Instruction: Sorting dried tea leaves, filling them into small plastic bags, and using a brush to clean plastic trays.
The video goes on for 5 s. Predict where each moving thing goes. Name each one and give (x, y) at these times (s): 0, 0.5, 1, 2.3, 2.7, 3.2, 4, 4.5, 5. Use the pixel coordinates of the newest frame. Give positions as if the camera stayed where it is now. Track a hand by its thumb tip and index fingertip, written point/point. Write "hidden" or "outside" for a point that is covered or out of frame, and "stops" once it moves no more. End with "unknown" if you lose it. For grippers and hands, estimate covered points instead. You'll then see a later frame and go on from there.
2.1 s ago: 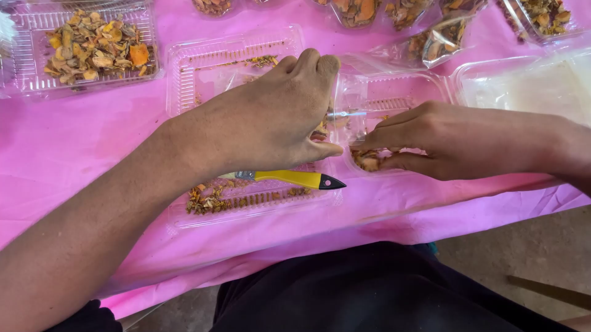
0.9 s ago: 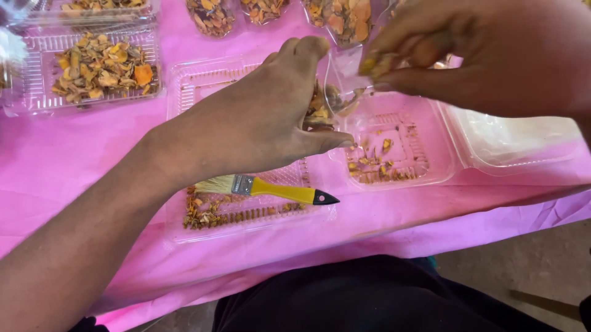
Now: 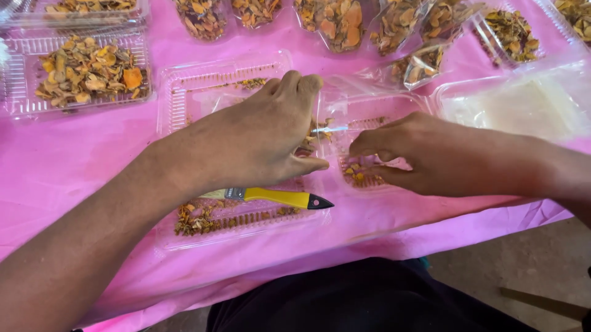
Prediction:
small clear zip bag of dried leaves: (316, 135) (317, 135) (318, 137) (311, 56) (302, 82) (275, 112) (244, 83) (239, 100) (239, 105)
left hand: (323, 173)/(306, 122) (323, 173)/(306, 120) (321, 175)/(306, 121) (355, 78)/outside (299, 30)/(305, 67) (242, 56)/(236, 85) (217, 77)/(259, 67) (270, 143)/(265, 53) (262, 134)/(271, 72)
right hand: (369, 169)/(346, 166) (384, 177)/(354, 169) (375, 182)/(343, 174) (365, 95)/(332, 41) (347, 47)/(321, 59) (316, 109)/(290, 74) (283, 91)/(270, 61) (279, 109)/(267, 104) (286, 106)/(275, 95)

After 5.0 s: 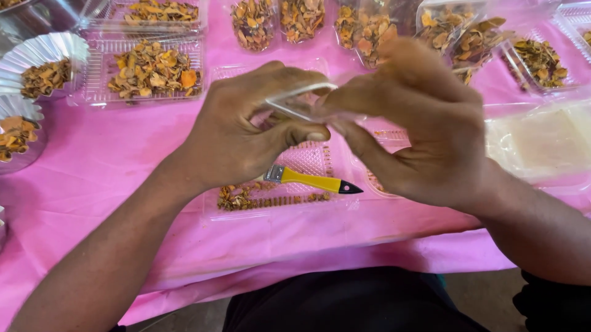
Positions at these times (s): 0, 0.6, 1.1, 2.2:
small clear zip bag of dried leaves: (297, 106) (328, 150) (330, 163) (330, 156)
left hand: (315, 131)/(325, 81) (308, 93)/(295, 107) (319, 126)/(304, 146) (304, 160)/(334, 118)
right hand: (337, 110)/(329, 100) (357, 83)/(366, 75) (347, 116)/(371, 116) (376, 83)/(360, 102)

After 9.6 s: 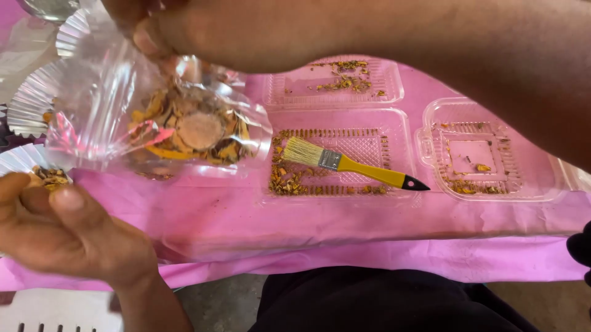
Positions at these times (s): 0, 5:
left hand: (56, 196)/(25, 178) (232, 187)/(83, 137)

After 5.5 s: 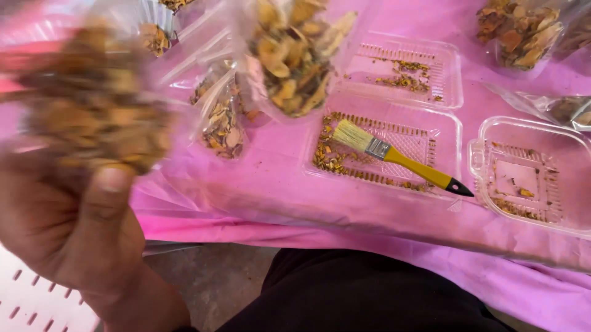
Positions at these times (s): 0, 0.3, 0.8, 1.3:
clear zip bag of orange-brown dried slices: (97, 106) (111, 115) (144, 128) (169, 150)
left hand: (115, 168)/(87, 109) (147, 150)/(105, 128) (179, 167)/(164, 159) (187, 182)/(170, 189)

